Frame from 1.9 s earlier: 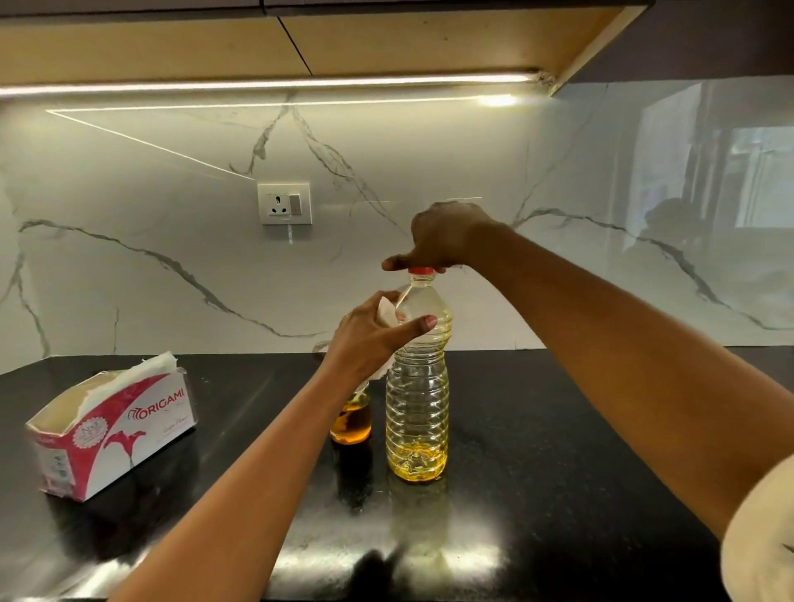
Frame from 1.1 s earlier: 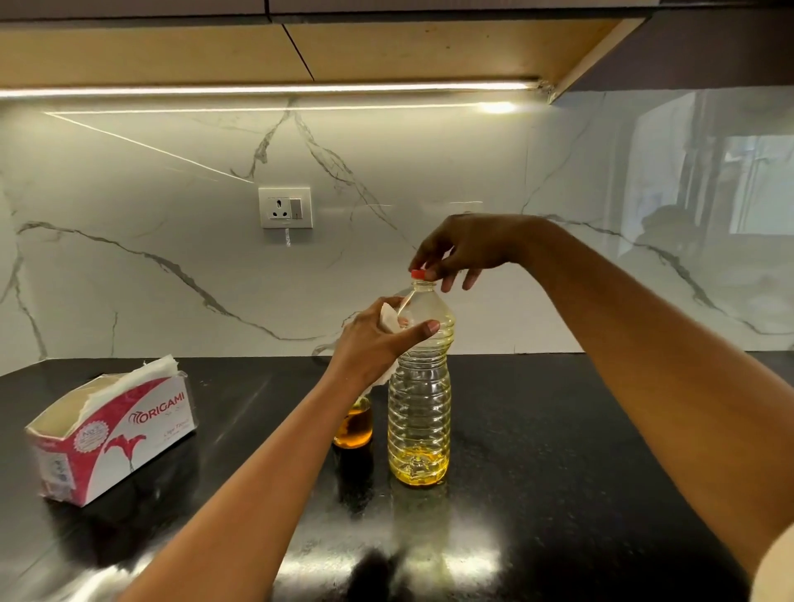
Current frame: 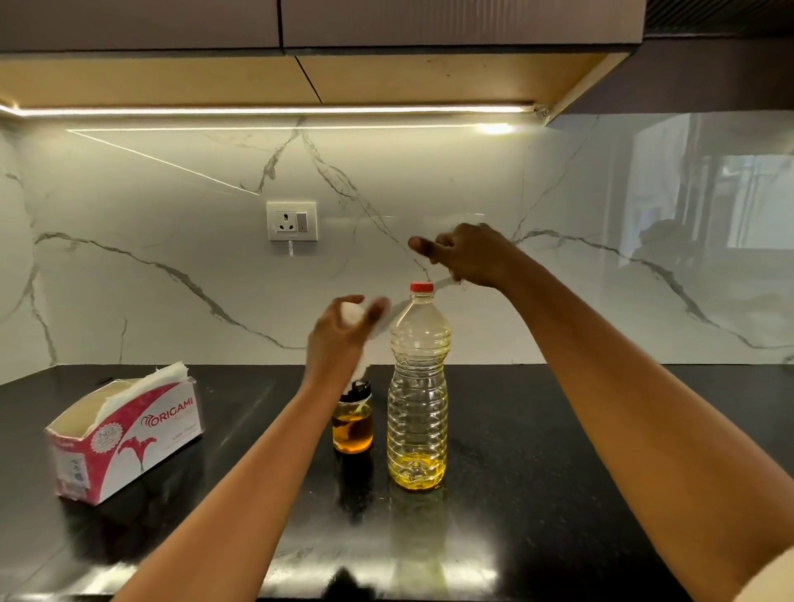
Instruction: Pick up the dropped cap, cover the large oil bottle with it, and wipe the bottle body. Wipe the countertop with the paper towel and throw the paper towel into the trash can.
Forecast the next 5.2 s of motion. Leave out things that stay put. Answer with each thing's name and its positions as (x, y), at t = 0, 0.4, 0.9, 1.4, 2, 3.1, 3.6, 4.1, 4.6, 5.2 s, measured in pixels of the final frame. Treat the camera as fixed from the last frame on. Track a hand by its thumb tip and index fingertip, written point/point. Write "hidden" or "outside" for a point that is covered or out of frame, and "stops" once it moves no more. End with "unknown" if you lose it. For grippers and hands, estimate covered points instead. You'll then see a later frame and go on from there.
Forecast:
large clear plastic oil bottle: (418, 387) (418, 387) (418, 387) (420, 388) (419, 388) (421, 362) stops
white paper towel: (355, 318) (389, 385) (471, 332) (446, 311) (445, 376) (466, 371) (351, 517) (339, 522) (326, 493) (238, 544)
left hand: (391, 295)/(373, 307) (361, 333)/(412, 346) (390, 314)/(388, 304) (430, 308)/(416, 305) (428, 308)/(413, 308) (420, 300)/(392, 289) (304, 393)/(302, 384) (245, 445)/(246, 428) (219, 471)/(218, 450) (223, 467)/(220, 449)
right hand: (411, 241)/(444, 264) (378, 383)/(373, 356) (482, 317)/(479, 306) (442, 309)/(432, 313) (403, 400)/(428, 362) (475, 373)/(466, 377) (335, 537)/(356, 503) (313, 542)/(341, 489) (286, 518)/(332, 469) (207, 581)/(246, 508)

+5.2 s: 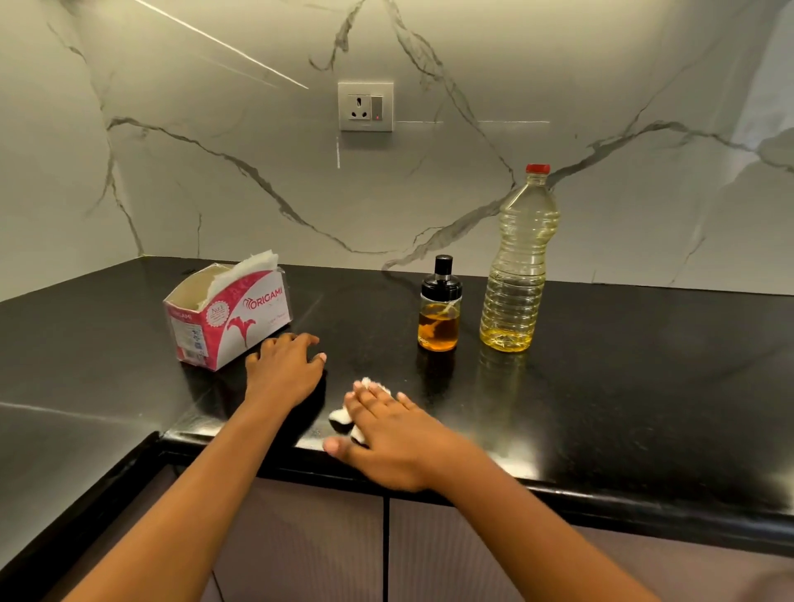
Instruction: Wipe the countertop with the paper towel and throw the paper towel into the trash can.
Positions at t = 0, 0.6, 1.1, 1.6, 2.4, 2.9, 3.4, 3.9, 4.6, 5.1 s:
red bottle cap: (537, 169) (537, 169) (537, 169) (537, 169) (537, 169) (537, 169) (531, 154) (515, 127) (534, 169) (534, 169)
large clear plastic oil bottle: (520, 262) (520, 262) (520, 262) (520, 262) (520, 262) (515, 261) (505, 245) (490, 222) (507, 265) (508, 267)
white paper towel: (350, 415) (464, 351) (372, 349) (446, 348) (551, 375) (549, 355) (517, 335) (485, 340) (584, 364) (588, 411)
small oil bottle with black lid: (439, 308) (436, 306) (381, 257) (403, 297) (413, 301) stops
left hand: (320, 351)/(313, 335) (465, 312)/(436, 297) (408, 261)/(387, 248) (429, 301)/(407, 286) (521, 298)/(481, 240) (538, 297)/(487, 256) (524, 282)/(491, 256) (513, 258)/(480, 234) (543, 304)/(494, 273) (497, 381)/(464, 324)
right hand: (331, 441)/(350, 387) (429, 374)/(466, 340) (351, 374)/(366, 348) (417, 375)/(442, 339) (527, 399)/(538, 363) (521, 379)/(530, 347) (489, 358)/(500, 328) (468, 366)/(467, 334) (558, 382)/(565, 353) (554, 430)/(558, 388)

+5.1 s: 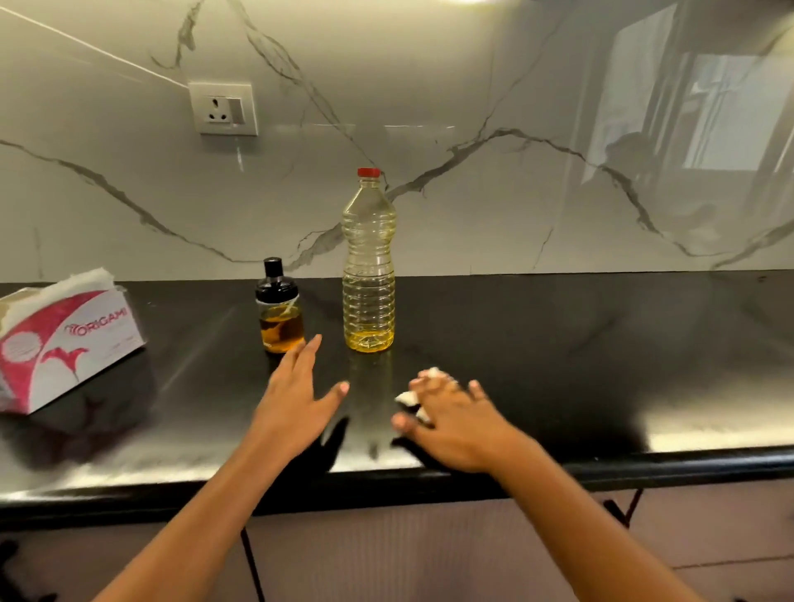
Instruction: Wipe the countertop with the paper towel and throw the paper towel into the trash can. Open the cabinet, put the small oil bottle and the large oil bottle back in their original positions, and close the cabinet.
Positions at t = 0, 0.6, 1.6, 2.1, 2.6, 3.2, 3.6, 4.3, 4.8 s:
white paper towel: (414, 397) (195, 468) (378, 476) outside outside outside outside hidden hidden
left hand: (348, 379)/(316, 328) (169, 418)/(177, 393) (343, 467)/(342, 407) outside/(158, 601) outside outside outside (372, 389)/(370, 377) (370, 394)/(372, 386)
right hand: (397, 419)/(411, 378) (197, 481)/(221, 422) (391, 467)/(375, 447) outside outside outside outside (390, 382)/(398, 376) (390, 389)/(395, 380)

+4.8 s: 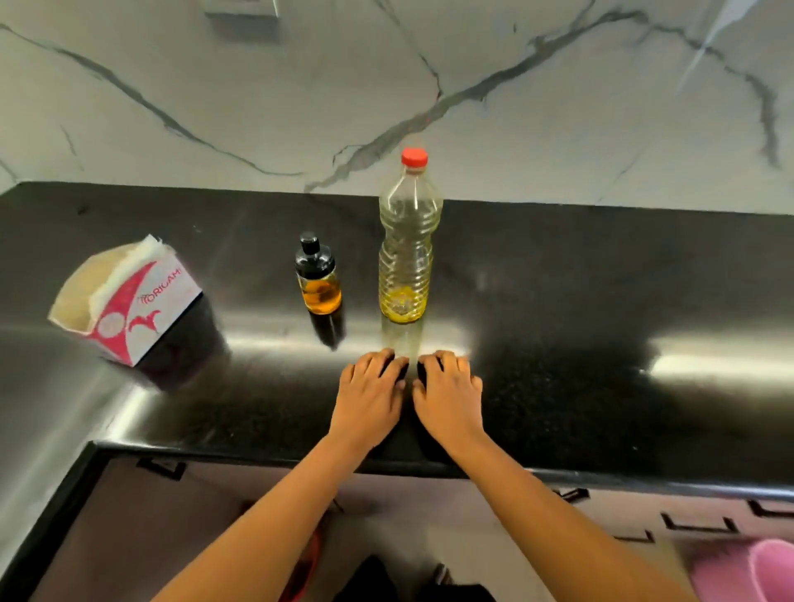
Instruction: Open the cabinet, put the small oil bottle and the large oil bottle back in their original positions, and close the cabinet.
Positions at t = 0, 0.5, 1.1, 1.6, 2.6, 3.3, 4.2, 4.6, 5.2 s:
left hand: (399, 383)/(401, 365) outside outside unknown
right hand: (416, 378)/(422, 363) outside outside unknown

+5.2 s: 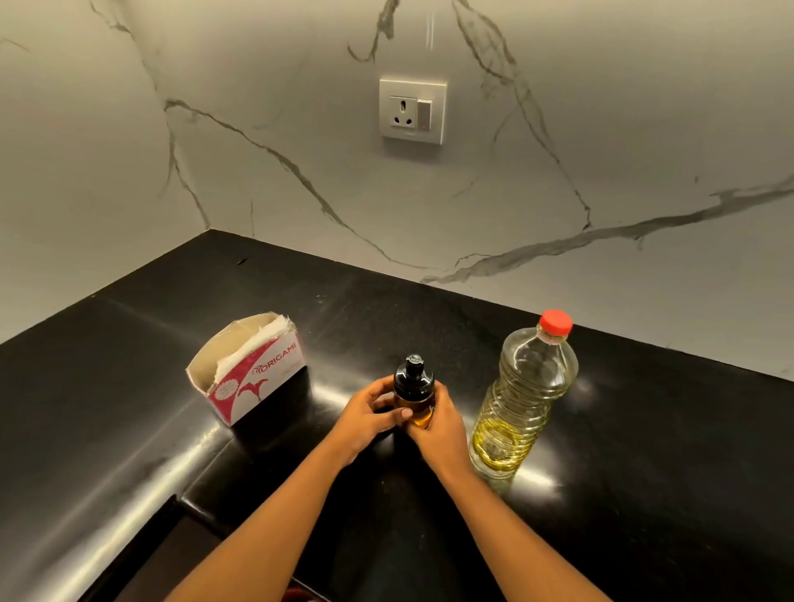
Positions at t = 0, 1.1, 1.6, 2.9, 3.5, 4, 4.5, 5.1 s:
red bottle cap: (556, 323) (556, 323) (556, 323) (556, 323) (550, 304) hidden hidden hidden
large clear plastic oil bottle: (521, 400) (521, 400) (521, 400) (521, 400) (527, 395) outside hidden hidden
small oil bottle with black lid: (416, 392) hidden outside outside stops

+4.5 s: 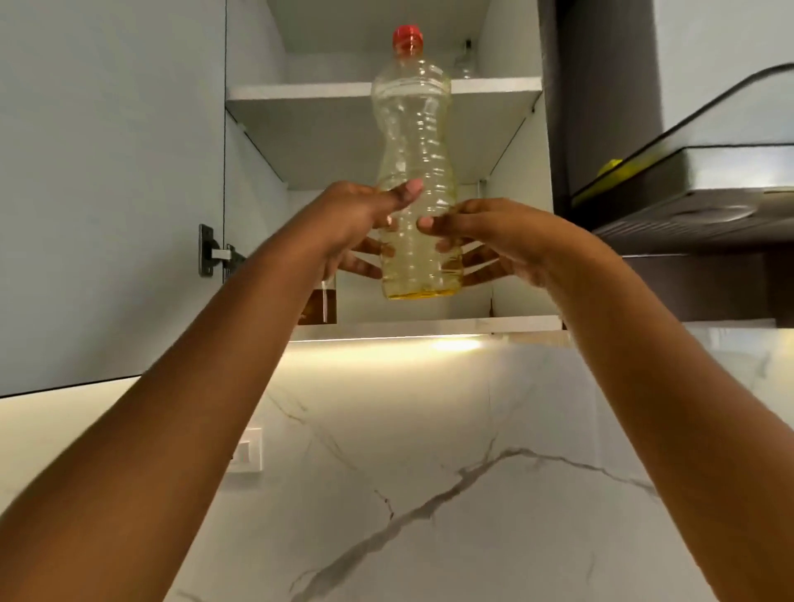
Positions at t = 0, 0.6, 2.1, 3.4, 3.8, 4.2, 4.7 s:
red bottle cap: (407, 36) (415, 146) (548, 56) (548, 56) hidden hidden hidden
large clear plastic oil bottle: (416, 174) (416, 236) (539, 201) (539, 201) hidden hidden hidden
brown cabinet door with instruction sheet: (109, 186) (109, 186) (109, 186) outside (354, 78) (385, 111) (373, 139)
left hand: (425, 182)/(408, 208) (423, 249)/(408, 259) unknown
right hand: (422, 225)/(429, 230) (414, 276)/(421, 276) unknown

